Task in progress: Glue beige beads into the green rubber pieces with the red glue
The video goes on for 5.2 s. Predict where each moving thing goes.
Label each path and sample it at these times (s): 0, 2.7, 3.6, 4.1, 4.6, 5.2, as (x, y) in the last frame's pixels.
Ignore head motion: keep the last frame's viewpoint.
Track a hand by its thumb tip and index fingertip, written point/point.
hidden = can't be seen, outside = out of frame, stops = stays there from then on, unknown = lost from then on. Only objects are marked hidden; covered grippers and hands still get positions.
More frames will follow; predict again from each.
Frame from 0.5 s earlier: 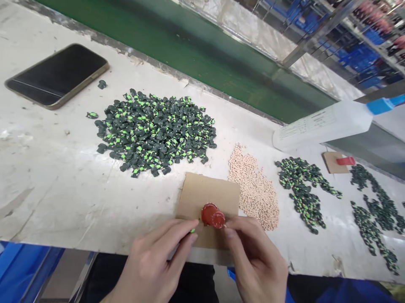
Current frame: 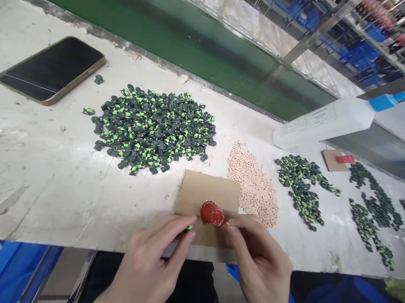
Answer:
small beige bead: hidden hidden (282, 210) hidden hidden (223, 222)
left hand: (188, 232)/(200, 226) (165, 170)/(164, 163) unknown
right hand: (230, 225)/(226, 227) (267, 193)/(259, 182) (281, 210)/(276, 212) unknown

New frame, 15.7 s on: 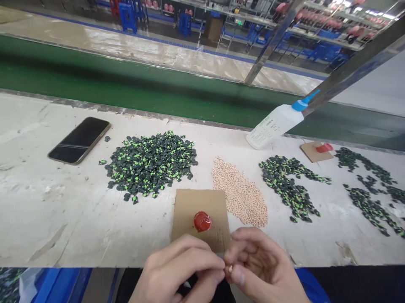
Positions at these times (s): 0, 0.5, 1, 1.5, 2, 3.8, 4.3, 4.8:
small beige bead: hidden (218, 264) (215, 267) (214, 230) (213, 228) (217, 260) hidden hidden

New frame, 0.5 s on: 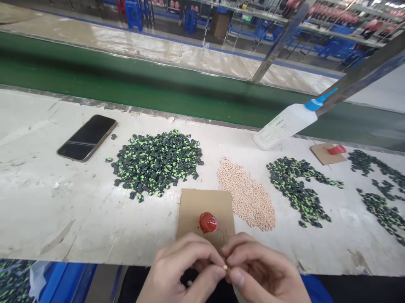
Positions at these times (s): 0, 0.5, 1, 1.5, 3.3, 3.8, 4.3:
small beige bead: (225, 267) (222, 270) (219, 230) (218, 229) (225, 263) hidden hidden
left hand: (214, 262)/(224, 272) (213, 271)/(220, 278) (187, 233)/(198, 230) (187, 233)/(197, 227) (221, 254)/(219, 268) (184, 232)/(184, 221) unknown

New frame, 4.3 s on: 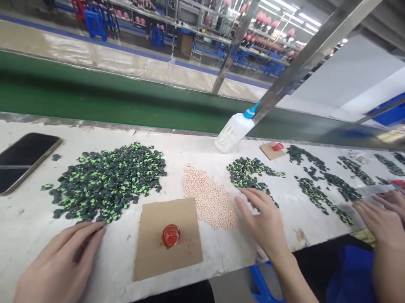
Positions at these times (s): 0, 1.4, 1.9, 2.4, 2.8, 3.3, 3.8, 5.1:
green and black rubber piece: hidden hidden hidden hidden hidden (144, 253) (166, 270) (189, 273)
small beige bead: hidden hidden hidden (176, 278) (180, 245) (180, 245) (187, 259) hidden
right hand: (237, 196)/(235, 193) (184, 282)/(196, 270) unknown

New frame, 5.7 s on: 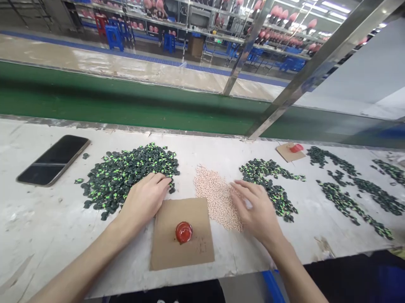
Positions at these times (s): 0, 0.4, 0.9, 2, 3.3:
green and black rubber piece: hidden (164, 200) (194, 237) hidden (172, 253)
small beige bead: hidden hidden (215, 233) (195, 268) (202, 244)
left hand: (164, 186)/(172, 188) (161, 197)/(170, 190) (197, 238)/(209, 239) (190, 269)/(192, 277) (171, 255)/(176, 250)
right hand: (232, 194)/(228, 188) (214, 190)/(205, 195) (215, 230)/(220, 233) (199, 257)/(195, 268) (204, 241)/(200, 252)

